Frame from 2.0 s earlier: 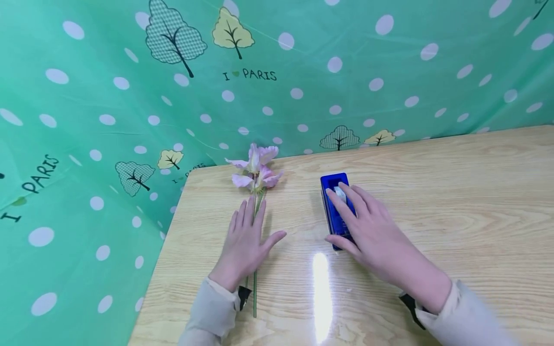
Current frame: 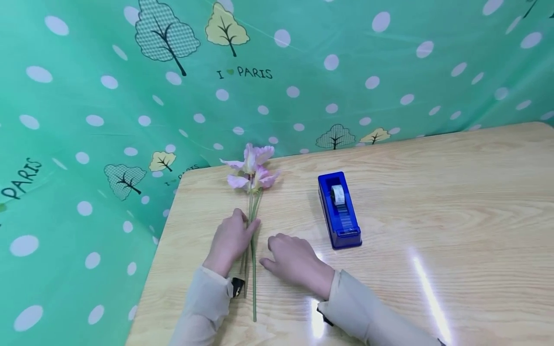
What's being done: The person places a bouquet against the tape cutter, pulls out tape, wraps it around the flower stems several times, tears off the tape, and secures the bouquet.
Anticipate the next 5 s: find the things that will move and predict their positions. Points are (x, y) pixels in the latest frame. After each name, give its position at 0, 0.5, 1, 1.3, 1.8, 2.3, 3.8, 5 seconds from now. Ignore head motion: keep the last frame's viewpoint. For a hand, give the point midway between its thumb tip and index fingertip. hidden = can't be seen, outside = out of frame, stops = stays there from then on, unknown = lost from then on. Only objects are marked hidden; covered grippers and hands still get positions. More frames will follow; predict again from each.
bouquet of pink artificial flowers: (253, 209) (256, 210) (258, 211) (255, 212) (252, 214) (249, 221) (286, 246) (320, 244)
left hand: (250, 223) (257, 229) (260, 228) (259, 229) (257, 228) (231, 210) (284, 249) (306, 248)
right hand: (263, 262) (257, 262) (259, 257) (261, 259) (265, 260) (268, 265) (336, 269) (378, 246)

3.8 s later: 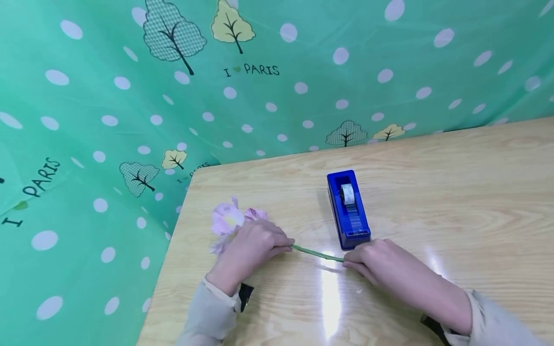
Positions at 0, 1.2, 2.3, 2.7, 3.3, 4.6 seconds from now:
bouquet of pink artificial flowers: (293, 246) (327, 245) (338, 244) stops
left hand: (290, 249) (313, 248) (323, 249) (329, 247) stops
right hand: (344, 271) (389, 249) (387, 237) (366, 216) (358, 224) (350, 222)

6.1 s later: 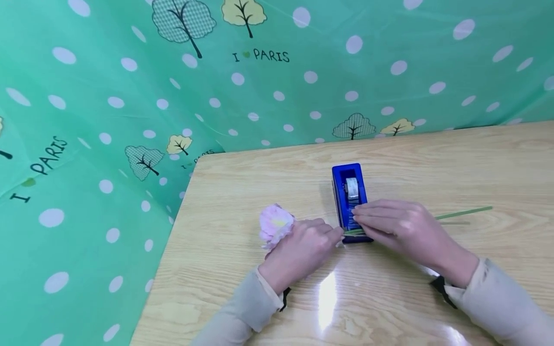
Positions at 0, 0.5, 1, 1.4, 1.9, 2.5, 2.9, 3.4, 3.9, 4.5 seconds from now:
strip of clear tape: (354, 212) (355, 214) (355, 215) (356, 220) (357, 222) stops
right hand: (356, 226) (357, 227) (362, 231) (362, 240) (364, 246) (364, 246) (364, 248) (359, 252) stops

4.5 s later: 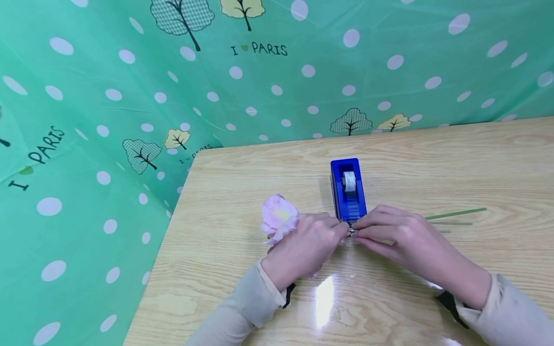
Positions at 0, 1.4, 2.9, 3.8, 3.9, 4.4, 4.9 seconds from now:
left hand: (336, 236) (340, 240) (348, 234) stops
right hand: (355, 242) (360, 237) stops

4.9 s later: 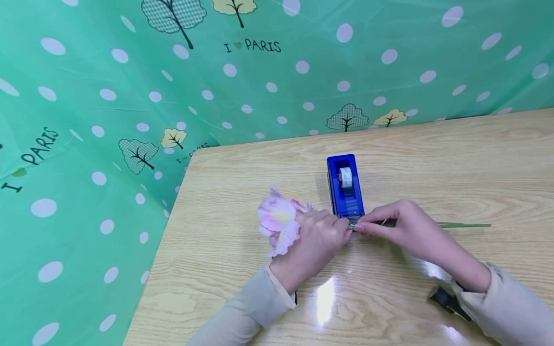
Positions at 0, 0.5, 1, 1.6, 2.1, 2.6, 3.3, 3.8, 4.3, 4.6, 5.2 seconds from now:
bouquet of pink artificial flowers: (345, 227) (345, 227) (346, 227) (347, 227) (347, 228) (348, 229) (350, 233) (350, 238) stops
strip of clear tape: (351, 214) (352, 215) (353, 216) (353, 217) (353, 218) (353, 219) (355, 220) (356, 226) stops
left hand: (344, 229) (350, 230) (350, 229) (349, 230) (347, 233) (351, 234) (352, 238) stops
right hand: (356, 230) (355, 231) (357, 233) (357, 234) (357, 236) (357, 235) (358, 239) (358, 244) (356, 245) stops

